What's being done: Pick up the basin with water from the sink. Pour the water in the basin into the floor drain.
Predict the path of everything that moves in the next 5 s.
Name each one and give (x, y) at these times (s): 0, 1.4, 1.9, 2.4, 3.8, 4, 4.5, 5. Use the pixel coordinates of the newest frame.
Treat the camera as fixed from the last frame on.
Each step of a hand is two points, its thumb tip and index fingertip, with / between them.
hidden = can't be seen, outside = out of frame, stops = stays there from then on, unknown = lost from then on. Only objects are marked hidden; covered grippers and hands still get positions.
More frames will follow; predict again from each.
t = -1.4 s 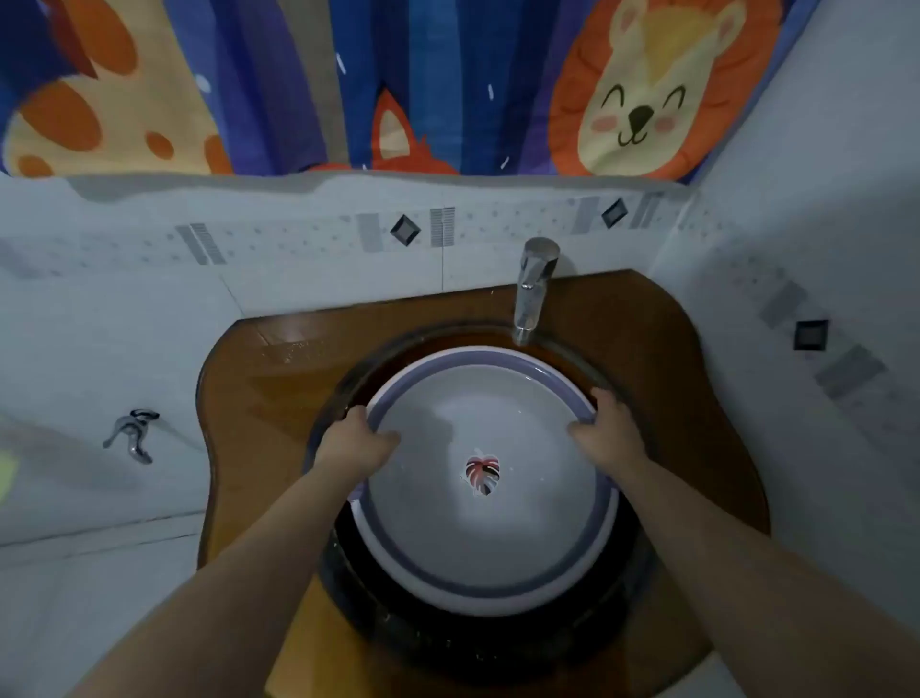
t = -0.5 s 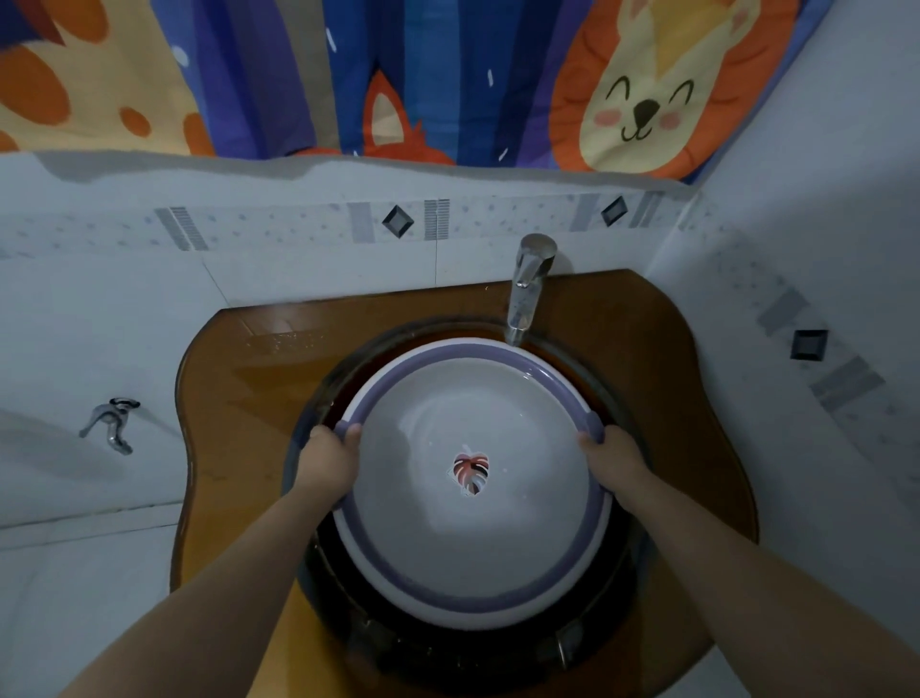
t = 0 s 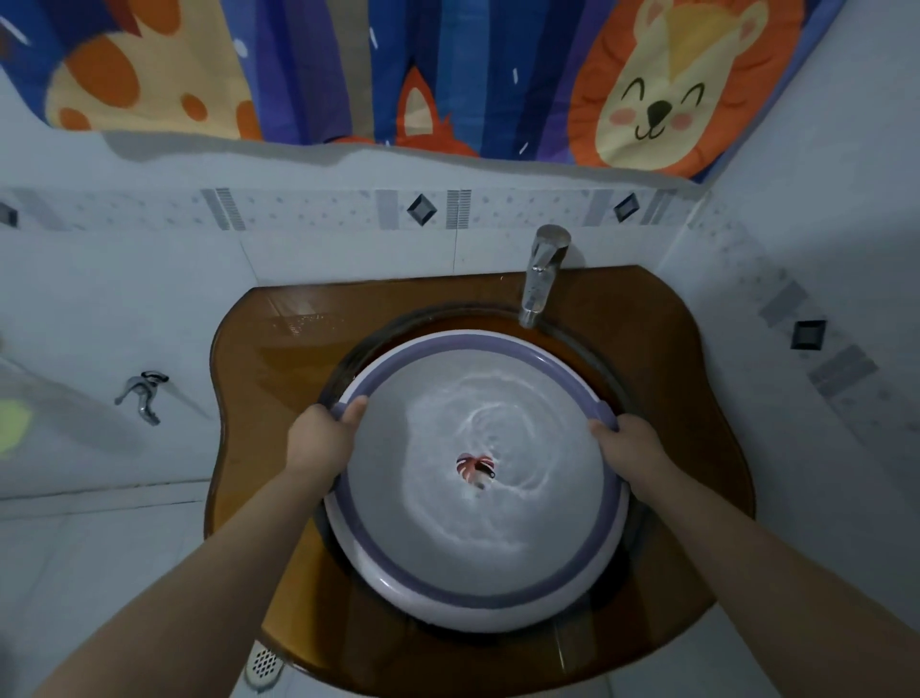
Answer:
white basin with purple rim: (476, 476) (131, 642) outside outside (165, 652) (186, 642) (207, 634) (203, 631)
left hand: (361, 397)/(341, 435) outside outside outside outside outside outside outside
right hand: (588, 419)/(594, 427) (229, 380)/(232, 419) outside outside (165, 562)/(179, 568) (187, 557)/(199, 566) (210, 554)/(221, 559) (209, 553)/(222, 555)

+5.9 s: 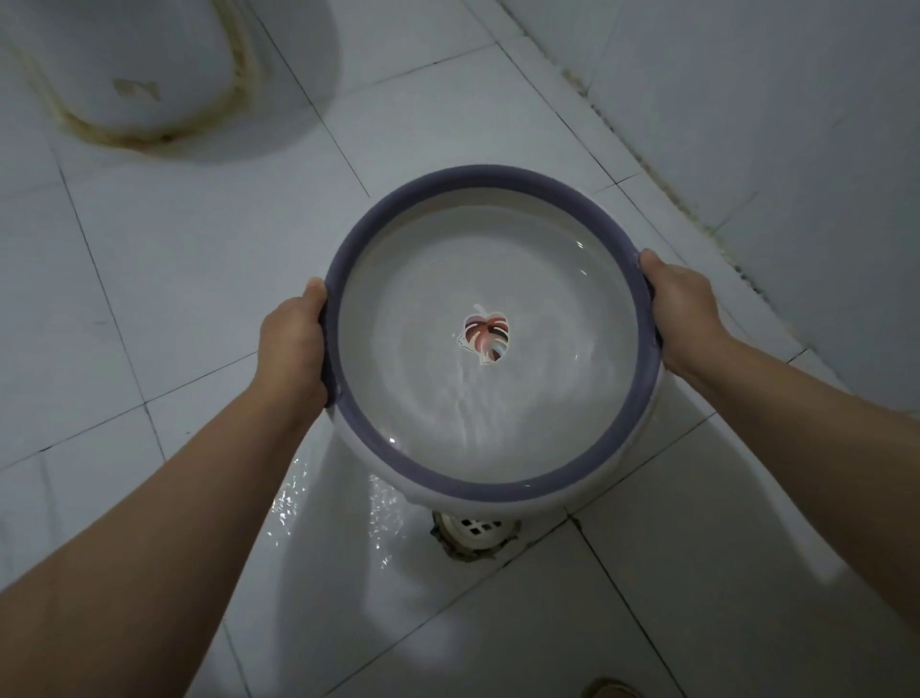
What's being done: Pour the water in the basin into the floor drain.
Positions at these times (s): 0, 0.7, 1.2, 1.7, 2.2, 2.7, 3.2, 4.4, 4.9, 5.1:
white basin with purple rim: (493, 340) (498, 329) (501, 325) (501, 325) (502, 324) (500, 324) (499, 325) (494, 310) stops
left hand: (319, 278)/(343, 300) (324, 268)/(347, 292) (326, 261)/(353, 285) (327, 268)/(351, 290) (331, 273)/(352, 291) (330, 276)/(350, 295) (327, 279)/(344, 299) (309, 260)/(336, 291) stops
right hand: (637, 254)/(626, 283) (648, 248)/(635, 278) (653, 249)/(644, 273) (656, 250)/(648, 276) (656, 251)/(656, 278) (656, 250)/(654, 278) (655, 248)/(652, 280) (654, 227)/(661, 264) stops

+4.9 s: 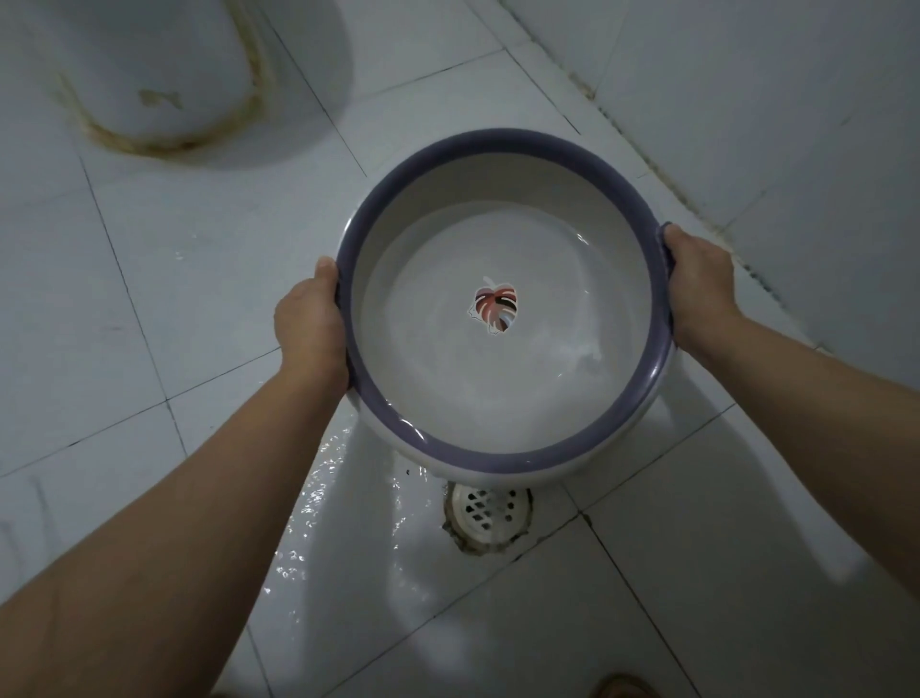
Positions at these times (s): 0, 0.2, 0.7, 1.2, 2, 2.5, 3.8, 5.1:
left hand: (326, 260)/(355, 287) (326, 260)/(355, 288) (323, 264)/(353, 293) (325, 257)/(354, 289) (328, 269)/(354, 302) (331, 271)/(359, 302) (321, 273)/(353, 302) (314, 280)/(344, 313)
right hand: (663, 224)/(664, 257) (664, 226)/(665, 259) (667, 225)/(665, 259) (679, 220)/(674, 260) (684, 228)/(684, 259) (690, 228)/(690, 261) (692, 226)/(684, 254) (692, 239)/(694, 268)

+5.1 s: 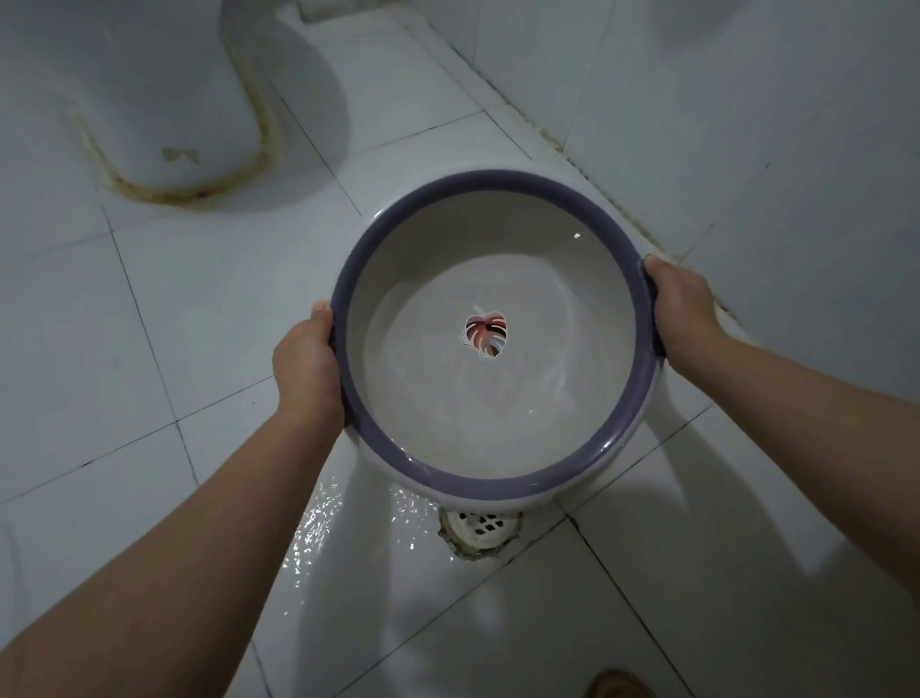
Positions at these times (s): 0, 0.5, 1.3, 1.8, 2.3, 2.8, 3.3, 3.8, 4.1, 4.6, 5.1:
left hand: (321, 303)/(347, 331) (321, 305)/(344, 331) (318, 306)/(338, 331) (317, 304)/(340, 328) (321, 314)/(338, 338) (298, 320)/(319, 344) (302, 327)/(309, 360) (302, 330)/(317, 371) (303, 330)/(316, 368) (305, 334)/(322, 368) (306, 333)/(323, 363)
right hand: (645, 262)/(648, 285) (645, 268)/(651, 293) (645, 270)/(650, 296) (648, 266)/(646, 294) (651, 267)/(649, 296) (651, 269)/(656, 296) (648, 271)/(655, 297) (648, 273)/(655, 298) (653, 275)/(648, 300) (656, 277)/(648, 304) (660, 261)/(638, 299)

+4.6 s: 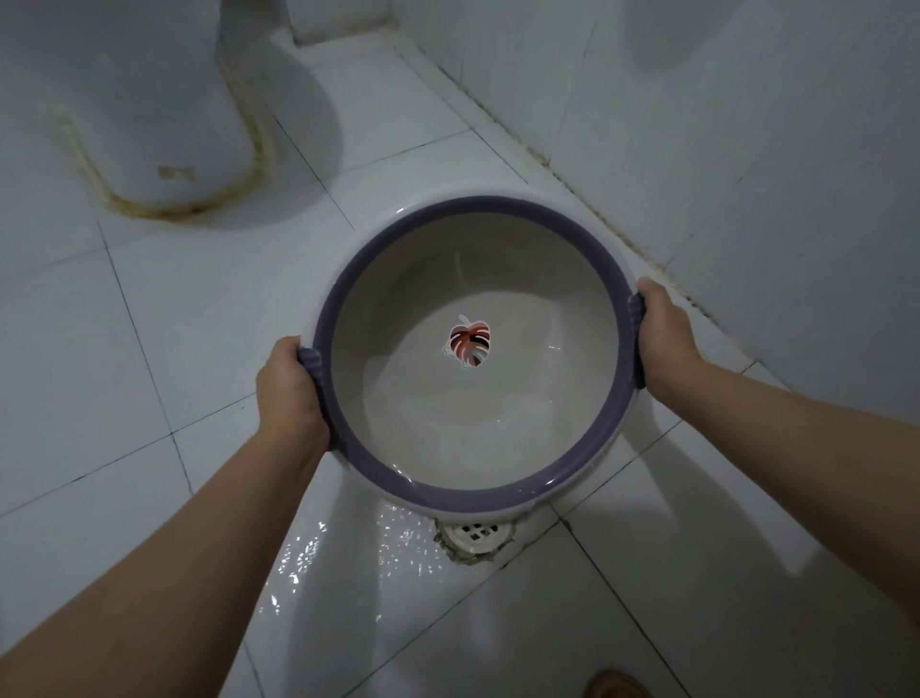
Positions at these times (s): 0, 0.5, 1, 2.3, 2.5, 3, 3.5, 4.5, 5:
left hand: (301, 344)/(318, 377) (302, 344)/(319, 372) (304, 348)/(312, 382) (291, 359)/(293, 395) (289, 357)/(293, 392) (286, 360)/(296, 400) (290, 366)/(312, 394) (284, 363)/(309, 368) (284, 365)/(310, 369)
right hand: (638, 285)/(631, 311) (642, 270)/(622, 307) (645, 281)/(639, 309) (655, 313)/(658, 319) (652, 313)/(656, 320) (665, 310)/(665, 320) (671, 314)/(667, 332) (669, 309)/(653, 327) (669, 313)/(646, 325)

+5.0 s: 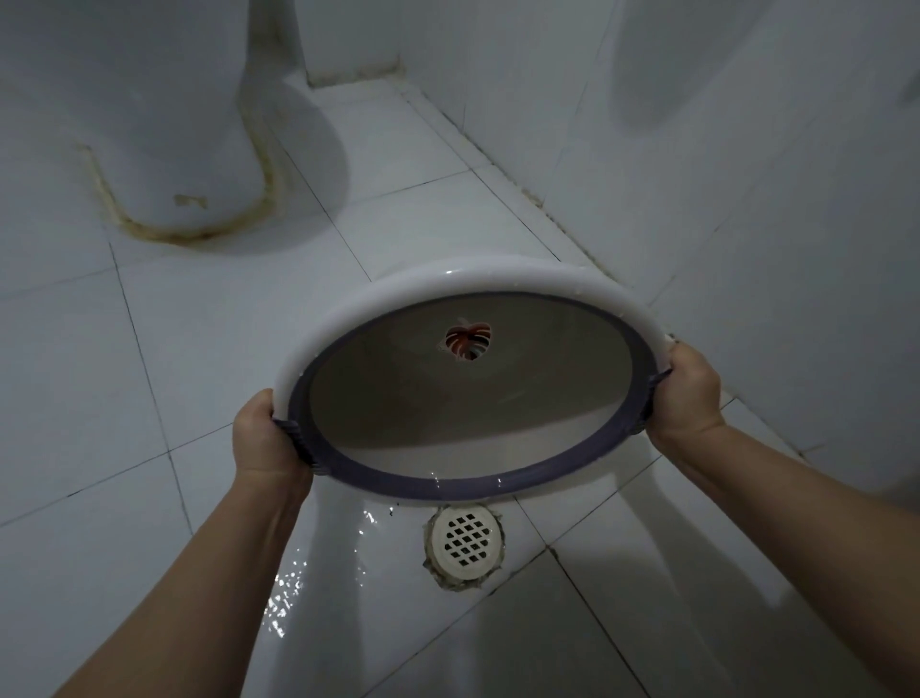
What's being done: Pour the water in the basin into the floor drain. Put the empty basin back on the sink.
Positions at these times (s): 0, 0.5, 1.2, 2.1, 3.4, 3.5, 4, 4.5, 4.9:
white basin with purple rim: (471, 377) (478, 374) (485, 379) (485, 376) (437, 278) (428, 249) outside hidden hidden
left hand: (288, 387)/(314, 391) (287, 382)/(319, 385) (289, 387)/(318, 389) (286, 369)/(320, 385) (279, 168)/(289, 198) (262, 127)/(271, 163) outside unknown
right hand: (649, 350)/(628, 360) (663, 361)/(655, 380) (680, 372)/(656, 386) (678, 356)/(663, 385) (575, 207)/(569, 227) (573, 177)/(567, 197) outside unknown

